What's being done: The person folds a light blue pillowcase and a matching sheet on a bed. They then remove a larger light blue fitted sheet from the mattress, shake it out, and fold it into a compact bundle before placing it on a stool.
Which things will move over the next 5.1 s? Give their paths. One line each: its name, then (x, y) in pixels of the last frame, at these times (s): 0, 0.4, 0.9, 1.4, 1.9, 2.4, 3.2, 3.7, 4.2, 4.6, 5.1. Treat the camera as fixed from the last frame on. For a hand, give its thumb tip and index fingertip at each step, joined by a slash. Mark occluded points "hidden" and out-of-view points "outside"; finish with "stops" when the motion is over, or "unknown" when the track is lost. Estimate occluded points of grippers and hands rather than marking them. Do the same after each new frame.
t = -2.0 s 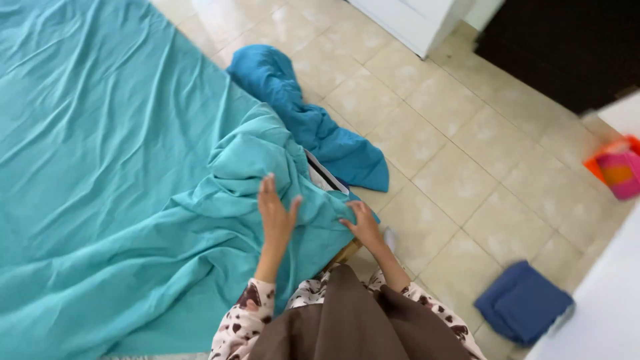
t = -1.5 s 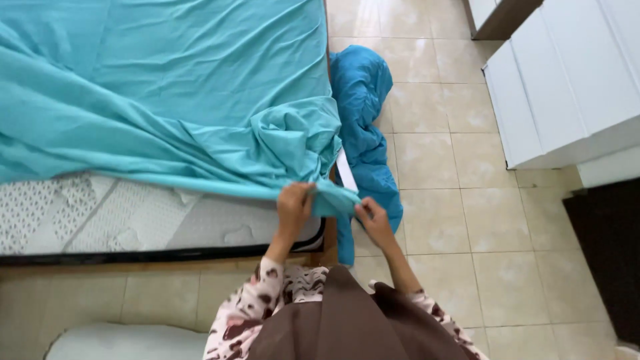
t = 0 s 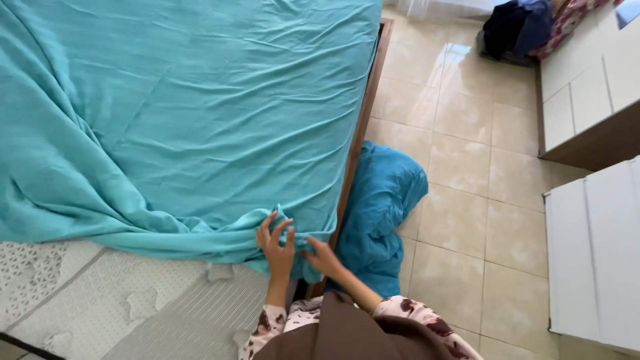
turquoise fitted sheet: (185, 125) (195, 67) (237, 12) (223, 0) outside (222, 8) outside (227, 2) outside outside outside
left hand: (290, 232)/(288, 226) (306, 151)/(297, 147) (293, 78)/(281, 82) (269, 98)/(254, 116) (280, 13)/(260, 25) outside outside (293, 20)/(296, 38) (295, 59)/(287, 63) (305, 20)/(293, 31) (291, 9)/(287, 12)
right hand: (302, 253)/(303, 241) (368, 130)/(365, 132) (367, 24)/(364, 27) outside outside outside outside outside outside outside outside

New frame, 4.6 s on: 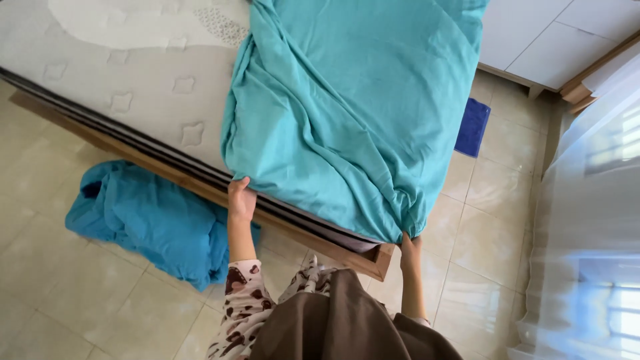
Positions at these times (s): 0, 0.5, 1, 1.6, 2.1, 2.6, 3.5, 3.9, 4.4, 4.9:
turquoise fitted sheet: (350, 110) (334, 104) (330, 86) (320, 80) (331, 87) (343, 84) (344, 99) (345, 105) (331, 91) (346, 67)
left hand: (245, 176)/(247, 166) (287, 177)/(268, 163) (368, 156)/(360, 149) (333, 126)/(320, 121) (306, 115)/(304, 115) (300, 144)/(298, 147) (377, 226)/(372, 220) (346, 214)/(343, 214) (357, 80)/(340, 88) (434, 38)/(435, 36)
right hand: (404, 230)/(404, 225) (383, 239)/(389, 233) (448, 227)/(443, 224) (481, 187)/(472, 188) (476, 145)/(471, 147) (421, 97)/(417, 101) (313, 85)/(308, 78) (420, 92)/(408, 78) (459, 67)/(448, 66) (521, 37)/(514, 38)

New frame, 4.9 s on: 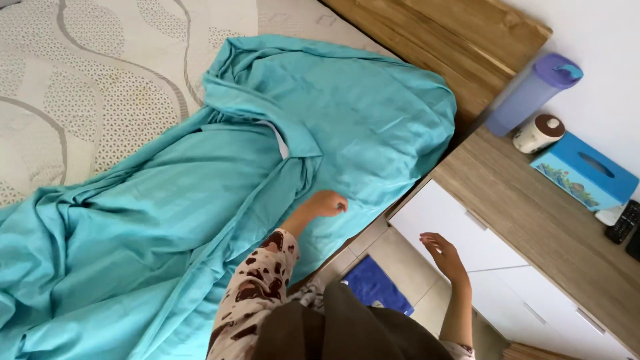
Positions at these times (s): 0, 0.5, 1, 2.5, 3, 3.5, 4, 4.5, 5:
turquoise fitted sheet: (220, 200) (220, 196) (232, 185) (270, 202) (240, 222) (222, 229) (187, 279) (211, 221) (157, 265)
left hand: (340, 197)/(343, 195) (331, 200)/(329, 195) (335, 236)/(336, 230) (354, 181)/(347, 178) (339, 179)/(328, 180) (375, 186)/(343, 179) (349, 215)/(344, 207) (334, 243)/(318, 226) (291, 292)/(272, 275)
right hand: (427, 238)/(424, 233) (473, 292)/(469, 287) (318, 213)/(323, 192) (378, 141)/(376, 134) (396, 134)/(397, 127) (347, 170)/(344, 158) (298, 158)/(304, 138) (311, 146)/(313, 145) (244, 149)/(246, 150)

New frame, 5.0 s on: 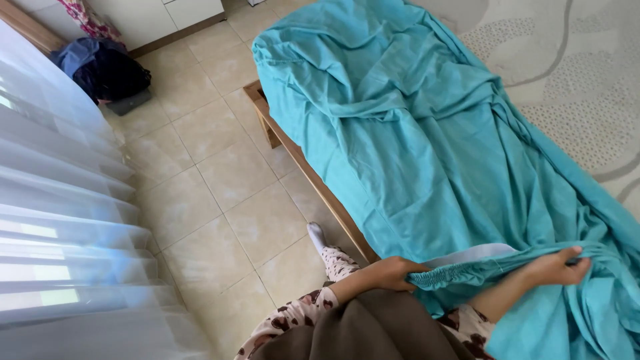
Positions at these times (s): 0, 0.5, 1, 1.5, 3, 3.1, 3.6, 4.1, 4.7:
turquoise fitted sheet: (440, 170) (426, 108) (432, 101) (410, 125) (373, 132) (374, 133) (375, 115) (353, 100) (366, 102)
left hand: (413, 287)/(431, 269) (377, 174)/(379, 150) (293, 66)/(279, 46) (378, 110)/(385, 87) (343, 200)/(351, 199) (346, 205)/(355, 202) (332, 163)/(345, 146) (273, 104)/(268, 87) (320, 99)/(311, 90)
right hand: (581, 247)/(575, 248) (496, 79)/(494, 84) (355, 1)/(362, 1) (405, 165)/(407, 163) (470, 170)/(489, 201) (469, 168)/(488, 191) (497, 101)/(524, 114) (384, 37)/(393, 32) (385, 134)/(411, 143)

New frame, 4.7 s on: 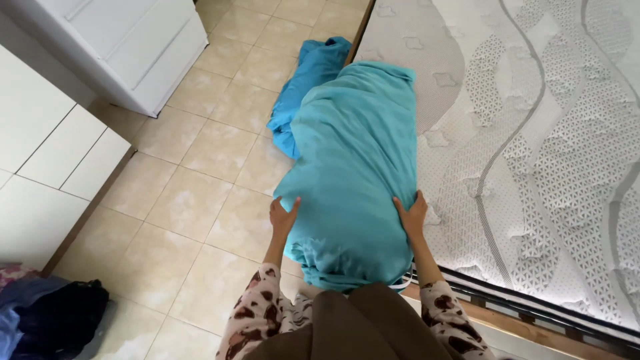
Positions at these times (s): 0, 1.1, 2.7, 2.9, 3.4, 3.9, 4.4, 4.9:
turquoise fitted sheet: (350, 175) (346, 183) (438, 87) (507, 39) (408, 198) (407, 203) (411, 208) (459, 191)
left hand: (301, 200)/(281, 194) (313, 222)/(274, 204) outside (400, 11)/outside (331, 248)/(317, 237) (314, 227)/(296, 223) (369, 176)/(345, 172) (392, 136)/(378, 121)
right hand: (394, 197)/(419, 188) (377, 229)/(386, 215) unknown

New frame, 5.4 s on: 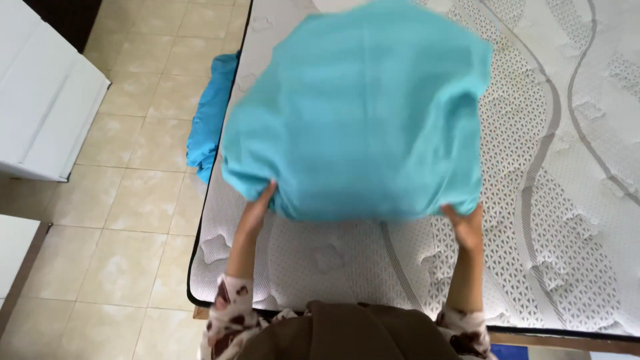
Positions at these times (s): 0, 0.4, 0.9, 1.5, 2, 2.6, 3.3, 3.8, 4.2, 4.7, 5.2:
turquoise fitted sheet: (362, 118) (342, 229) (334, 226) (350, 219) (359, 219) (342, 208) (348, 217) (346, 220) (345, 222) (347, 223) (351, 228)
left hand: (270, 183)/(263, 174) (273, 275)/(258, 251) (248, 237)/(246, 221) (312, 188)/(296, 148) (301, 166)/(305, 154) (349, 181)/(340, 160) (351, 191)/(333, 165) (348, 191)/(330, 166) (300, 203)/(287, 192) (286, 213)/(269, 205) (276, 249)/(265, 246)
right hand: (439, 206)/(453, 184) (426, 285)/(435, 257) (406, 193)/(418, 189) (419, 206)/(431, 180) (467, 203)/(466, 207) (404, 164)/(416, 172) (370, 187)/(379, 170) (368, 190)/(377, 174) (405, 217)/(415, 203) (405, 219)/(417, 205) (418, 242)/(425, 231)

